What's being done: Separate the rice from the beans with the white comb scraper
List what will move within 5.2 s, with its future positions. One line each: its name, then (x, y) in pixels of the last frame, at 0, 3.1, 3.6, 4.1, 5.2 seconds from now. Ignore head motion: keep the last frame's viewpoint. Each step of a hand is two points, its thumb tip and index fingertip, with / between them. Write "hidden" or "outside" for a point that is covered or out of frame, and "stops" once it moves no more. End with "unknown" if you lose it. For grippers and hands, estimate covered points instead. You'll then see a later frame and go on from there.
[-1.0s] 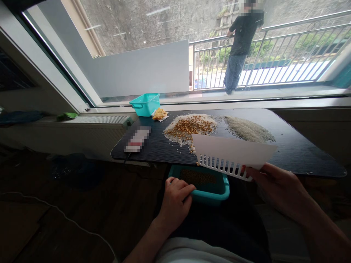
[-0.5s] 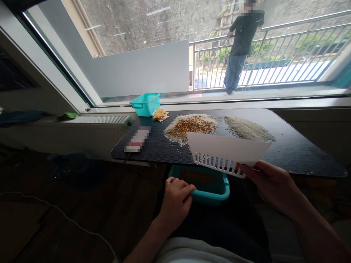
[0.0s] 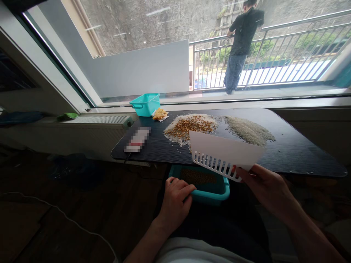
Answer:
white comb scraper: (224, 155) (237, 151) (239, 151) (235, 144) (227, 147)
right hand: (234, 168)/(231, 168) (247, 164)/(244, 162) (249, 163)/(249, 166) (244, 156)/(242, 156) (238, 158)/(237, 160)

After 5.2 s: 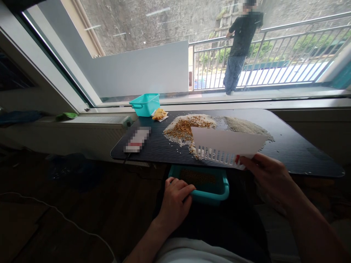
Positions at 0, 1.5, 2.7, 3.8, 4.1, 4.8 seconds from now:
white comb scraper: (227, 147) (222, 148) (238, 145) (250, 138) (240, 146) (240, 137)
right hand: (238, 157)/(237, 160) (235, 159)/(232, 159) (242, 159)/(241, 158) (253, 153)/(250, 152) (244, 161)/(242, 159) (242, 150)/(241, 153)

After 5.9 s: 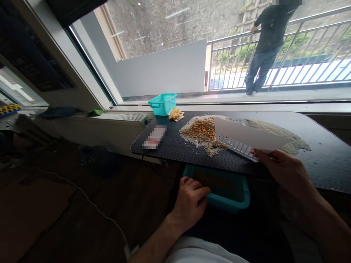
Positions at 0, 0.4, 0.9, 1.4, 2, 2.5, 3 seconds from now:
white comb scraper: (247, 139) (245, 144) (239, 146) (234, 148) (236, 148) (203, 147) (202, 151)
teal plastic tub with beans: (216, 188) (215, 187) (216, 188) (216, 188) (216, 187) (204, 185) (174, 181)
left hand: (204, 194)/(211, 194) (204, 194)/(212, 195) (205, 194)/(213, 195) (203, 195)/(211, 196) (203, 195)/(212, 196) (192, 189)/(200, 190) (165, 184)/(171, 185)
right hand: (254, 151)/(254, 154) (256, 156)/(254, 156) (249, 156)/(247, 157) (246, 160)/(244, 162) (247, 159)/(245, 160) (217, 153)/(216, 158) (217, 157)/(214, 159)

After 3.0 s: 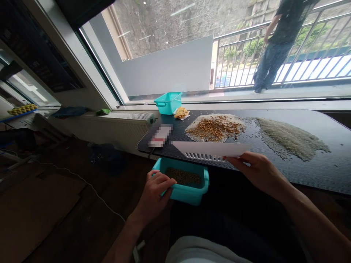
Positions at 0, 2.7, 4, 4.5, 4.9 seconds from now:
white comb scraper: (210, 151) hidden (275, 158) (275, 155) (272, 156)
teal plastic tub with beans: (181, 180) (226, 190) stops
left hand: (171, 183)/(178, 184) (211, 198)/(222, 202) stops

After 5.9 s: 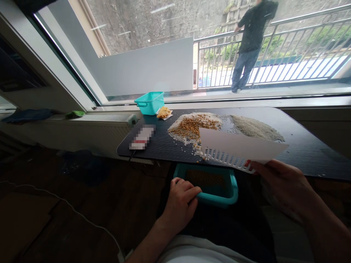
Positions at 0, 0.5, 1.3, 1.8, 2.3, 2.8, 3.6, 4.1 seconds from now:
white comb scraper: (240, 149) (234, 154) (219, 149) (218, 152) (246, 141) (236, 140) (239, 145) (239, 145)
right hand: (249, 164)/(246, 163) (247, 167)/(242, 164) (232, 160)/(228, 158) (230, 162)/(227, 161) (252, 153)/(250, 156) (243, 150)/(244, 156) (250, 155)/(250, 161) (249, 156)/(248, 160)

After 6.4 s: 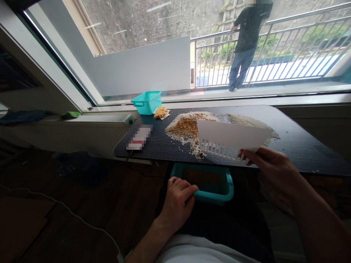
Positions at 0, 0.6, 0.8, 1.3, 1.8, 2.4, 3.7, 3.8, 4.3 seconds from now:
white comb scraper: (231, 139) (231, 143) (231, 145) (229, 148) (233, 147) (233, 144) (231, 144) (231, 141) (233, 138)

